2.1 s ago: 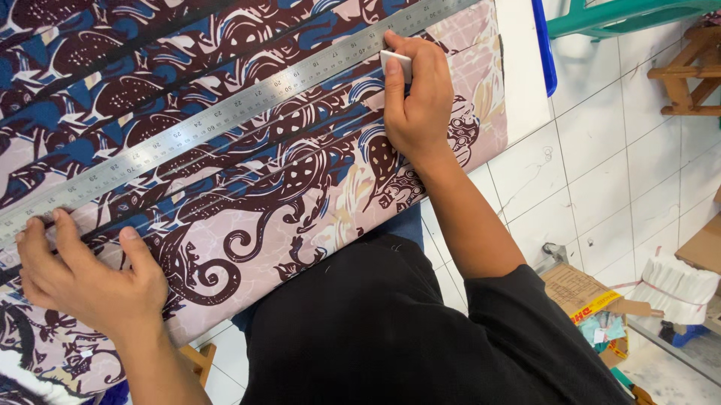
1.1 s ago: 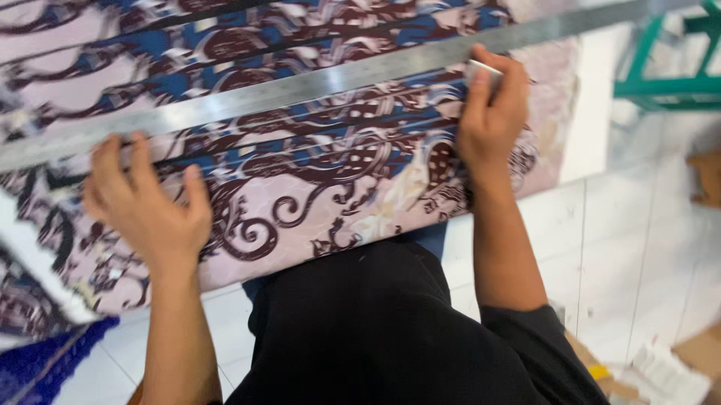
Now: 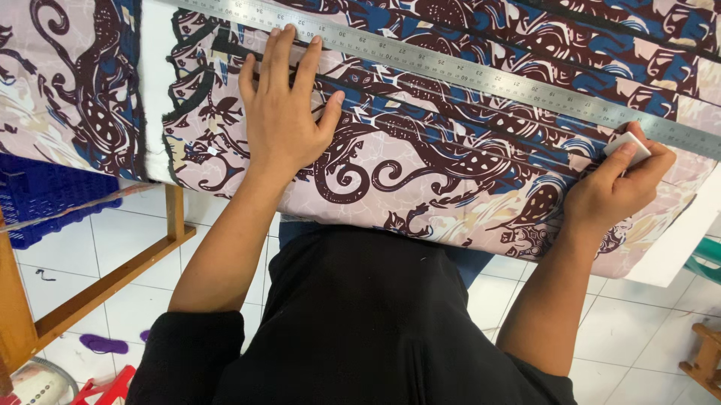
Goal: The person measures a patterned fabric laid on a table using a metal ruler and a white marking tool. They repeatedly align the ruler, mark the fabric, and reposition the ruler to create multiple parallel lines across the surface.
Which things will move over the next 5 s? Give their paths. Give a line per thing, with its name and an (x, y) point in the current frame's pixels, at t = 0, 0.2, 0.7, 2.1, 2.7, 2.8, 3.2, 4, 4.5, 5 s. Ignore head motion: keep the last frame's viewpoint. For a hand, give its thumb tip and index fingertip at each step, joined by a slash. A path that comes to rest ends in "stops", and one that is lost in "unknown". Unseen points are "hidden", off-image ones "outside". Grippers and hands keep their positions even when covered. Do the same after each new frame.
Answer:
long metal ruler: (491, 80) (495, 79) (512, 83) (554, 90) (575, 97) (578, 97) (583, 99) (577, 97) (503, 79) (497, 75)
white tailor's chalk: (627, 147) (629, 148) (636, 146) (643, 152) (640, 150) (641, 151) (645, 150) (639, 147) (631, 146) (630, 141)
left hand: (337, 96)/(314, 41) (339, 95)/(316, 39) (344, 91)/(323, 39) (345, 87)/(331, 34) (366, 87)/(347, 32) (369, 87)/(349, 34) (367, 91)/(348, 45) (363, 92)/(346, 46) (350, 93)/(321, 40) (352, 90)/(323, 36)
right hand: (631, 153)/(630, 145) (635, 150)/(632, 146) (641, 142)/(641, 137) (651, 145)/(650, 138) (647, 145)/(651, 135) (647, 145)/(652, 135) (650, 144)/(658, 133) (645, 141)/(653, 127) (637, 140)/(636, 133) (636, 141)/(638, 133)

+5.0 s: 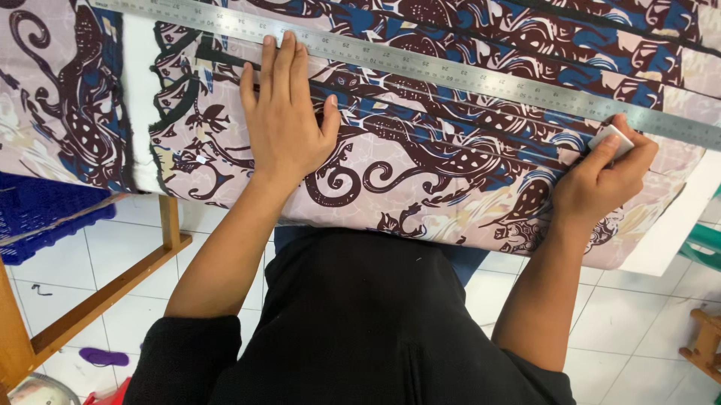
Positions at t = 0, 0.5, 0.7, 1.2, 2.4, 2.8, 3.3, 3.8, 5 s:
long metal ruler: (475, 80) (482, 82) (483, 81) (484, 80) (547, 89) (549, 95) (502, 76) (483, 72) (511, 79)
white tailor's chalk: (611, 142) (612, 142) (614, 142) (614, 141) (631, 145) (625, 148) (616, 132) (612, 131) (485, 55)
left hand: (330, 99)/(298, 45) (330, 100)/(297, 45) (330, 99)/(296, 46) (328, 99)/(296, 46) (341, 97)/(319, 48) (345, 98)/(321, 51) (349, 96)/(322, 41) (359, 99)/(335, 41) (373, 108)/(356, 55)
right hand: (617, 142)/(618, 133) (617, 139)/(619, 131) (619, 139)/(618, 132) (620, 138)/(620, 130) (633, 140)/(644, 123) (629, 141)/(639, 125) (618, 129)/(623, 120) (615, 128)/(619, 120) (493, 61)/(491, 51)

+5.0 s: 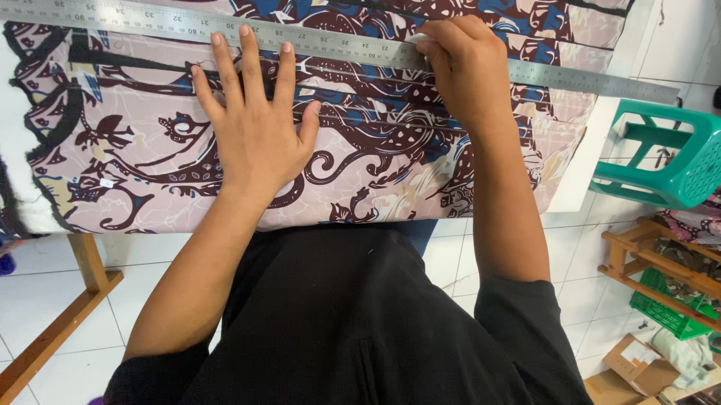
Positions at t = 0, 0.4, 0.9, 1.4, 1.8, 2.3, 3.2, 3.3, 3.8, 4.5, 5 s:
long metal ruler: (448, 62) (407, 54) (326, 56) (351, 63) (377, 64) (406, 79) (415, 93) (423, 94) (463, 95) (476, 86) (458, 75)
white tailor's chalk: (420, 39) (348, 30) outside (199, 8) (260, 19) (377, 56) (606, 119) (614, 121) (653, 134) (561, 147) (544, 125)
left hand: (315, 103)/(286, 46) (311, 102)/(282, 41) (296, 112)/(270, 64) (298, 112)/(268, 53) (304, 109)/(268, 42) (325, 82)/(250, 48) (324, 91)/(251, 77) (323, 92)/(250, 76) (311, 104)/(264, 58) (301, 116)/(260, 58) (292, 114)/(258, 53)
right hand: (428, 44)/(426, 35) (357, 35)/(354, 18) (133, 3)/outside unknown

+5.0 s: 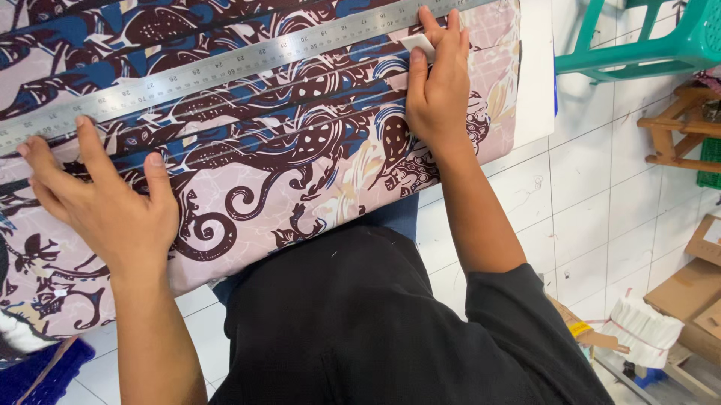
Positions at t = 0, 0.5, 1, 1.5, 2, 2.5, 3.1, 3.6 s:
long metal ruler: (287, 47) (306, 44) (307, 40) (243, 60) (224, 62) (219, 63) (217, 62) (224, 60)
white tailor's chalk: (418, 46) (417, 47) (419, 44) (408, 42) (401, 37) stops
left hand: (155, 166)/(85, 129) (164, 165)/(95, 132) (162, 167)/(96, 131) (147, 167)/(68, 136) (127, 172)/(23, 153) (125, 172)/(17, 152) stops
right hand: (419, 51)/(427, 15) (417, 50)/(424, 11) (419, 47)/(425, 10) (407, 45)/(409, 12) (402, 43)/(405, 14) stops

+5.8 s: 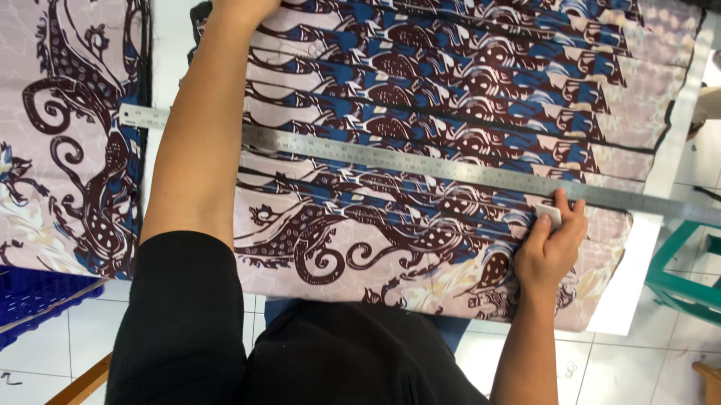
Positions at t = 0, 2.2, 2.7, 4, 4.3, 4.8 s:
long metal ruler: (445, 169) (451, 170) (458, 171) (452, 165) (455, 164) (470, 161)
white tailor's chalk: (548, 216) (556, 216) (558, 217) (557, 210) stops
right hand: (546, 218)/(567, 199) (554, 216)/(565, 204) (556, 217)/(567, 208) (556, 214)/(566, 202) (557, 212)/(566, 203) (561, 213)/(581, 194)

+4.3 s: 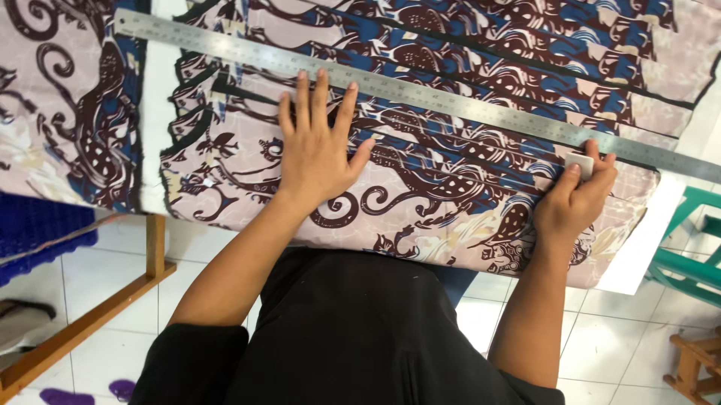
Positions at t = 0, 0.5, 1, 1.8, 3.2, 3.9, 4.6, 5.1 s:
long metal ruler: (475, 110) (492, 108) (512, 118) (513, 118) (514, 119) (497, 113) (474, 106) (442, 101)
white tailor's chalk: (579, 165) (584, 166) (583, 171) (582, 171) (581, 168) (552, 119) (470, 90) (308, 46)
left hand: (371, 140)/(353, 83) (380, 131)/(371, 83) (379, 134)/(372, 89) (454, 164)/(449, 110) (451, 166)/(454, 110) (448, 163)/(453, 107) (440, 164)/(425, 101) (425, 167)/(408, 109)
right hand: (577, 168)/(588, 159) (581, 169)/(606, 150) (582, 172)/(602, 156) (581, 174)/(600, 159) (579, 173)/(597, 156) (555, 123)/(562, 118) (474, 95)/(478, 86) (312, 52)/(308, 39)

